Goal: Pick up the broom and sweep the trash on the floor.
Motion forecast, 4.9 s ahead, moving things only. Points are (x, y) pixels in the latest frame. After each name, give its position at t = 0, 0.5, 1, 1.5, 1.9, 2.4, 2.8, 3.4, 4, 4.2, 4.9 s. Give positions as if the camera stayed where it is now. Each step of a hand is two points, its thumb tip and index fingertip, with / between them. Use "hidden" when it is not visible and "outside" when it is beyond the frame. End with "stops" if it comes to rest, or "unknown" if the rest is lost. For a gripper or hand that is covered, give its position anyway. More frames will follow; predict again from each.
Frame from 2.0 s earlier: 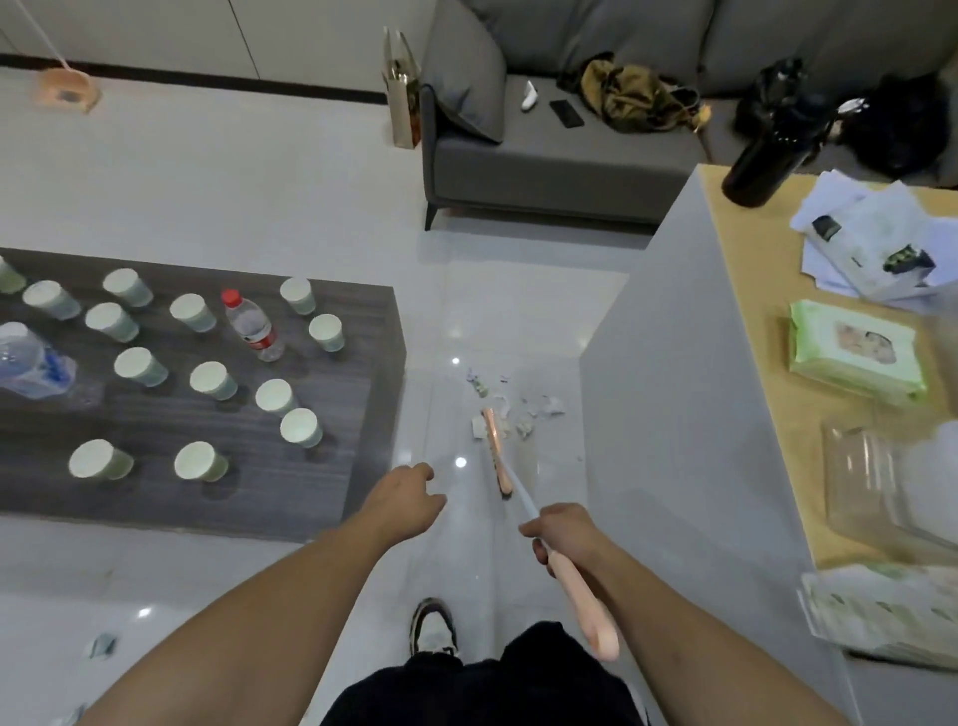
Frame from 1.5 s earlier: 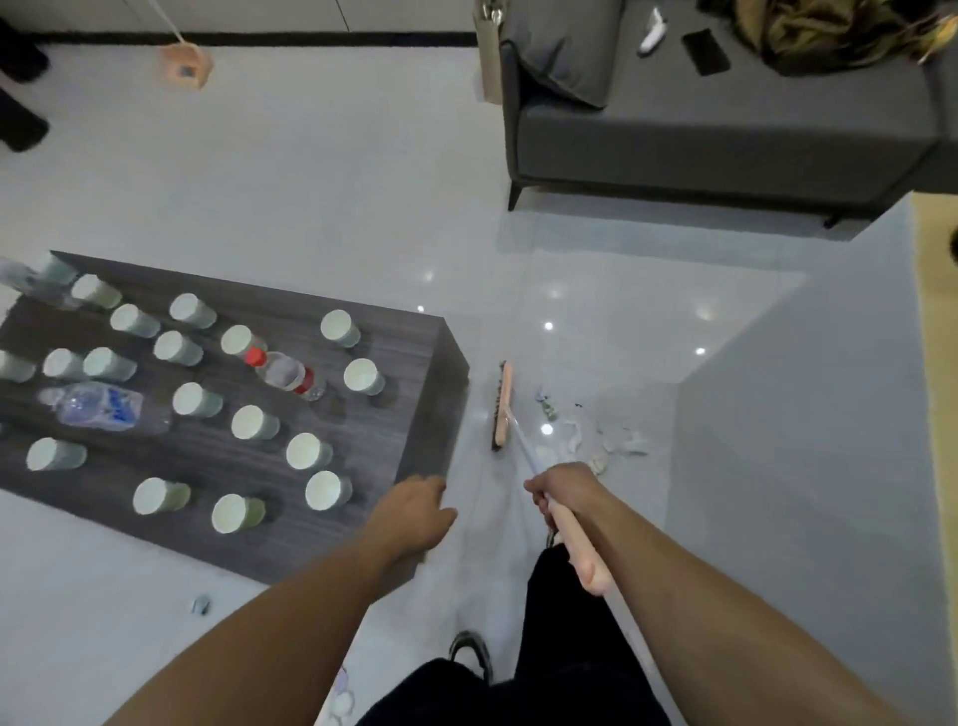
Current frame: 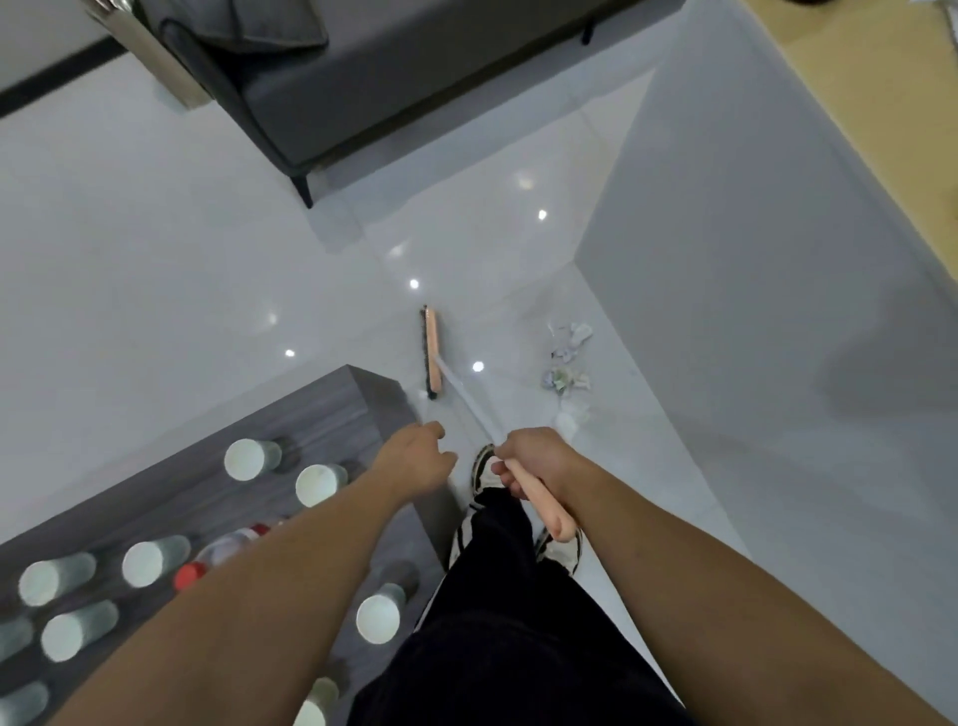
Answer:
peach broom: (479, 415) (607, 453) (729, 589) (718, 558) (732, 669) outside outside outside outside outside outside
pile of paper scraps: (567, 371) (586, 400) (719, 525) (782, 563) (746, 622) outside outside outside outside outside outside
left hand: (453, 451)/(441, 432) (537, 490)/(521, 461) (675, 548)/(659, 505) (679, 514)/(675, 479) (723, 567)/(727, 537) (806, 715)/(810, 675) outside outside outside outside outside
right hand: (500, 452)/(494, 458) (608, 495)/(606, 496) (698, 610)/(704, 616) (704, 596)/(702, 594) (697, 691)/(699, 690) outside outside outside outside outside outside

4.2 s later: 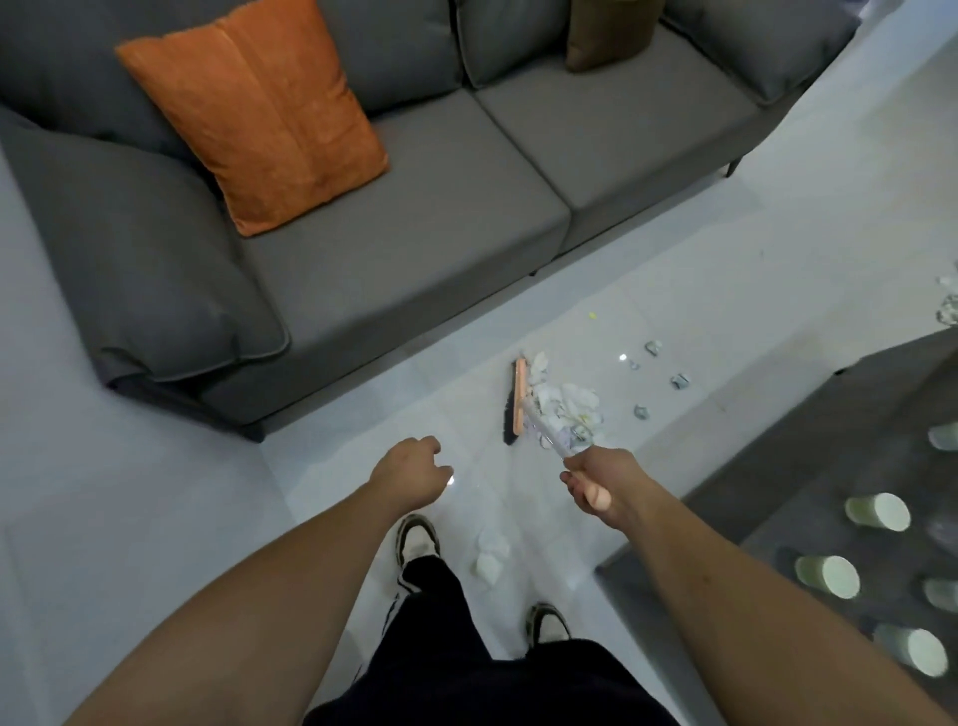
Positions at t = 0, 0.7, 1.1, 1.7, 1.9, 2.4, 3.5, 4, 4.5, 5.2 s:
peach broom: (546, 431) (570, 637) (642, 668) outside outside (563, 613) (679, 326) (585, 288) (725, 239) (890, 207)
pile of paper scraps: (560, 409) (580, 441) (580, 441) (580, 441) (590, 474) (657, 514) (715, 287) (693, 237) (736, 266) (747, 291)
left hand: (447, 463)/(433, 440) outside/(485, 699) outside/(509, 695) outside/(497, 725) outside/(498, 713) (511, 614)/(484, 585) (581, 319)/(566, 305) (550, 256)/(540, 251) (651, 217)/(636, 209) (826, 197)/(819, 195)
right hand: (568, 467)/(572, 462) (612, 656)/(609, 652) (671, 705)/(679, 710) outside outside (610, 636)/(608, 637) (689, 361)/(690, 360) (616, 305)/(614, 319) (739, 271)/(749, 263) (879, 235)/(883, 236)

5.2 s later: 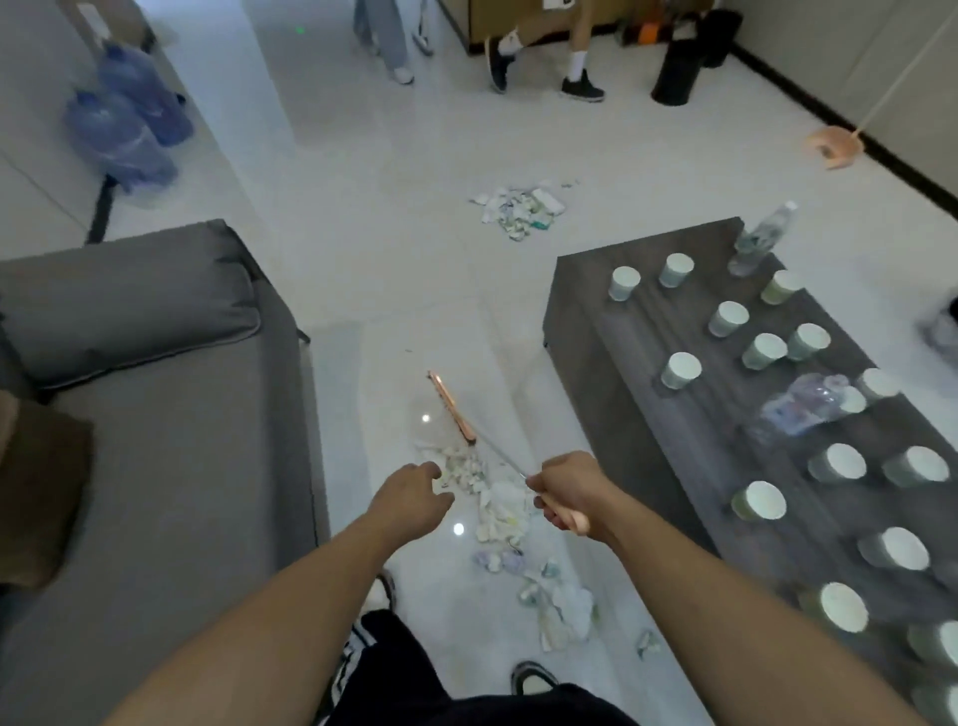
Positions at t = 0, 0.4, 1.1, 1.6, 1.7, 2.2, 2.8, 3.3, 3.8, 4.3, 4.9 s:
peach broom: (501, 454) (553, 524) (528, 628) outside outside (420, 504) (387, 312) (449, 370) (404, 271) (414, 345) (444, 275)
pile of paper scraps: (504, 524) (504, 524) (504, 524) (504, 524) (504, 524) (452, 460) (405, 303) (442, 327) stops
left hand: (450, 491)/(435, 470) (454, 468)/(456, 451) (460, 524)/(471, 502) (504, 605)/(516, 574) (485, 600)/(496, 565) (368, 484)/(373, 460) (323, 366)/(325, 359) (348, 341)/(351, 336) (355, 315)/(349, 312) (385, 365)/(368, 372) (378, 311)/(360, 315)
right hand: (534, 488)/(539, 489) (551, 603)/(556, 591) (514, 698)/(505, 703) outside outside (390, 542)/(388, 528) (387, 339)/(386, 337) (431, 383)/(436, 382) (413, 296)/(414, 295) (445, 340)/(447, 351) (474, 284)/(471, 278)

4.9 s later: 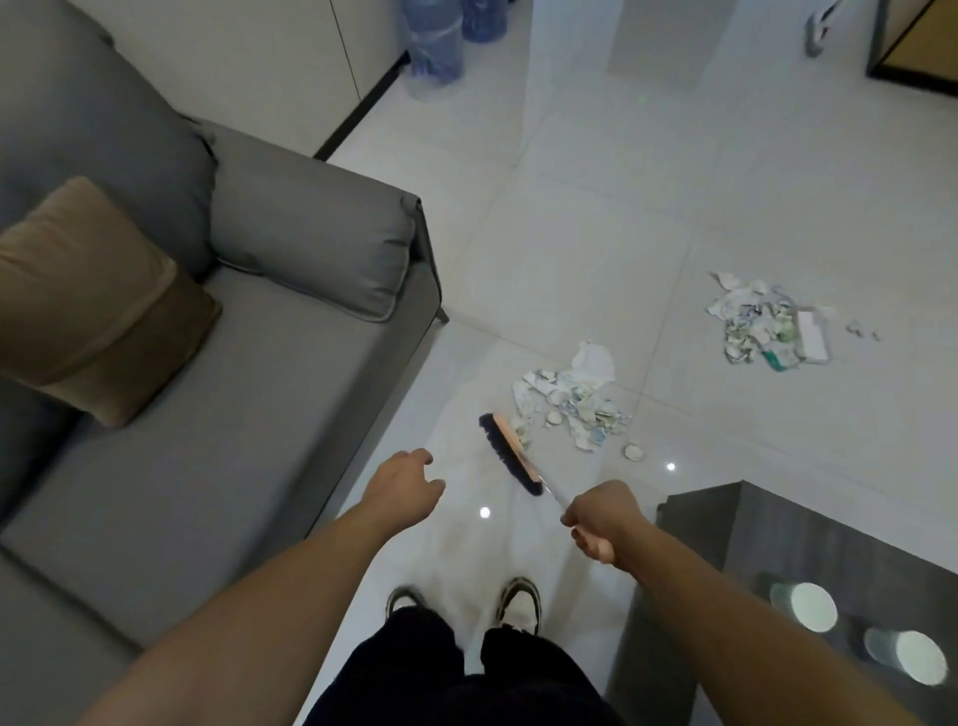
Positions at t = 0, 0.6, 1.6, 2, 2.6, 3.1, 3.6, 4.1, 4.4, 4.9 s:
peach broom: (546, 484) (475, 343) (722, 278) (712, 230) (632, 225) (608, 308) (717, 257) (797, 259) (836, 207) outside
pile of paper scraps: (572, 401) (572, 401) (657, 361) (740, 306) (740, 306) (740, 306) (740, 306) (740, 306) (750, 296) (706, 353)
left hand: (439, 477)/(426, 452) (439, 351)/(434, 341) (614, 282)/(600, 275) (638, 258)/(625, 251) (523, 223)/(521, 219) (552, 231)/(558, 228) (624, 207)/(626, 205) (726, 200)/(727, 199) (780, 176)/(780, 178) (903, 134)/(897, 138)
right hand: (570, 529)/(573, 517) (503, 369)/(505, 375) (739, 310)/(738, 317) (730, 253)/(732, 253) (611, 255)/(621, 254) (588, 301)/(596, 298) (704, 268)/(715, 267) (767, 262)/(776, 256) (821, 220)/(826, 221) (955, 202)/outside

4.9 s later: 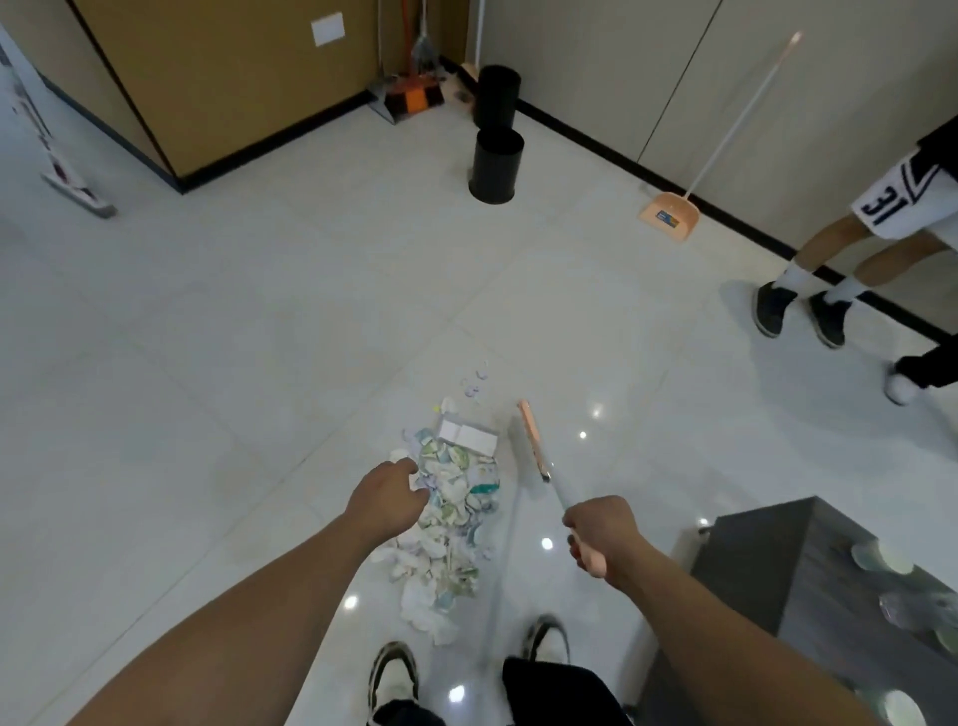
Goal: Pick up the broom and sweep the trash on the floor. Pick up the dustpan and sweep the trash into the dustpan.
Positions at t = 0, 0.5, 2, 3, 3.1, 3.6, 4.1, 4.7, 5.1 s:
peach broom: (557, 484) (586, 335) (725, 111) (758, 93) (755, 92) (745, 88) (708, 113) (606, 159) (607, 237)
peach long-handled dustpan: (678, 208) (678, 208) (678, 208) (678, 208) (772, 62) (766, 62) (756, 101) (689, 172) (694, 270)
left hand: (426, 486)/(414, 467) (508, 379)/(489, 372) (671, 71)/(663, 72) (782, 32)/(798, 25) (782, 37)/(804, 34) (794, 60)/(798, 62) (788, 100)/(795, 99) (728, 175)/(732, 179) (742, 289)/(746, 293)
right hand: (569, 530)/(572, 528) (607, 371)/(612, 366) (730, 118)/(727, 126) (759, 90)/(753, 101) (755, 90)/(748, 99) (741, 86)/(737, 89) (701, 107)/(698, 113) (606, 148)/(603, 153) (607, 220)/(602, 227)

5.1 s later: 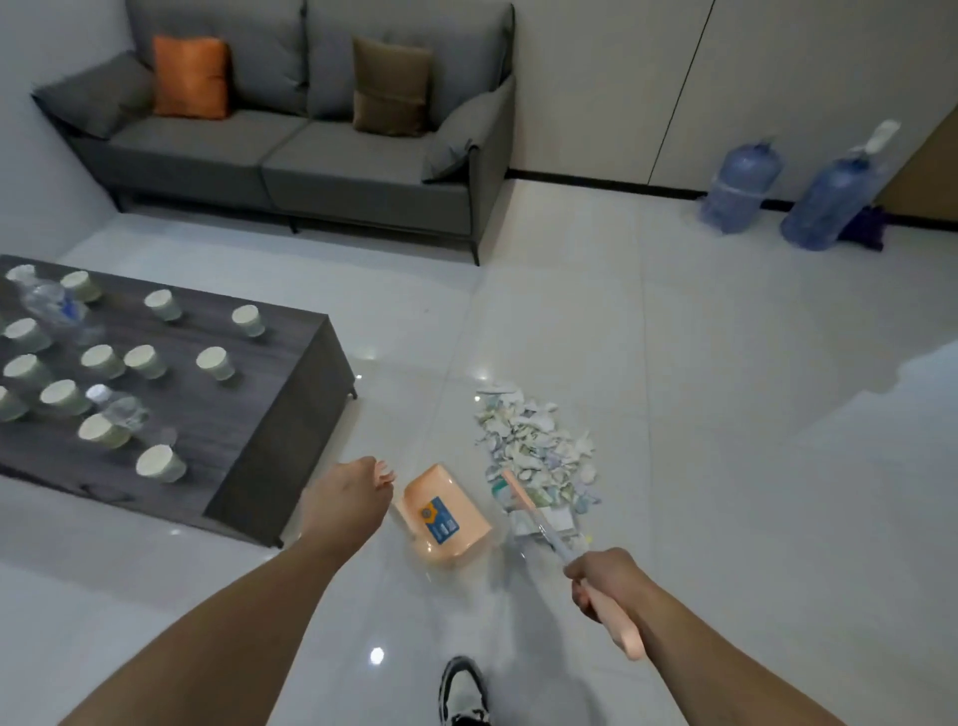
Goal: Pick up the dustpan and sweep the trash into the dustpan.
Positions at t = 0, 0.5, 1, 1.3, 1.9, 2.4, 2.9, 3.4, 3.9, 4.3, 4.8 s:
peach broom: (560, 548) (525, 368) (523, 336) (502, 359) (490, 347) (519, 396) (533, 408) (506, 392) (467, 368) (507, 396) (499, 413)
peach long-handled dustpan: (434, 513) (410, 438) (417, 417) (417, 415) (415, 386) (440, 376) (454, 382) (474, 419) (470, 416) (465, 409) (477, 418)
pile of paper scraps: (536, 457) (536, 457) (536, 457) (536, 457) (536, 457) (536, 457) (536, 457) (496, 343) (475, 330) (474, 328) (492, 341)
small white box: (540, 521) (540, 521) (540, 521) (540, 521) (540, 521) (540, 521) (540, 521) (540, 521) (540, 521) (540, 521) (528, 501)
left hand: (379, 477)/(368, 488) (357, 338)/(346, 350) (391, 279)/(380, 286) (390, 256)/(384, 260) (387, 234)/(380, 234) (426, 249)/(419, 249) (455, 264)/(446, 262) (470, 291)/(460, 290) (457, 282)/(449, 281) (448, 272)/(444, 273) (479, 289)/(471, 289)
right hand: (575, 582)/(574, 581) (522, 389)/(525, 389) (529, 351)/(527, 356) (503, 385)/(503, 385) (480, 373)/(475, 372) (496, 412)/(491, 409) (508, 427)/(505, 426) (481, 416)/(482, 401) (461, 388)/(455, 383) (487, 413)/(482, 411) (487, 431)/(480, 428)

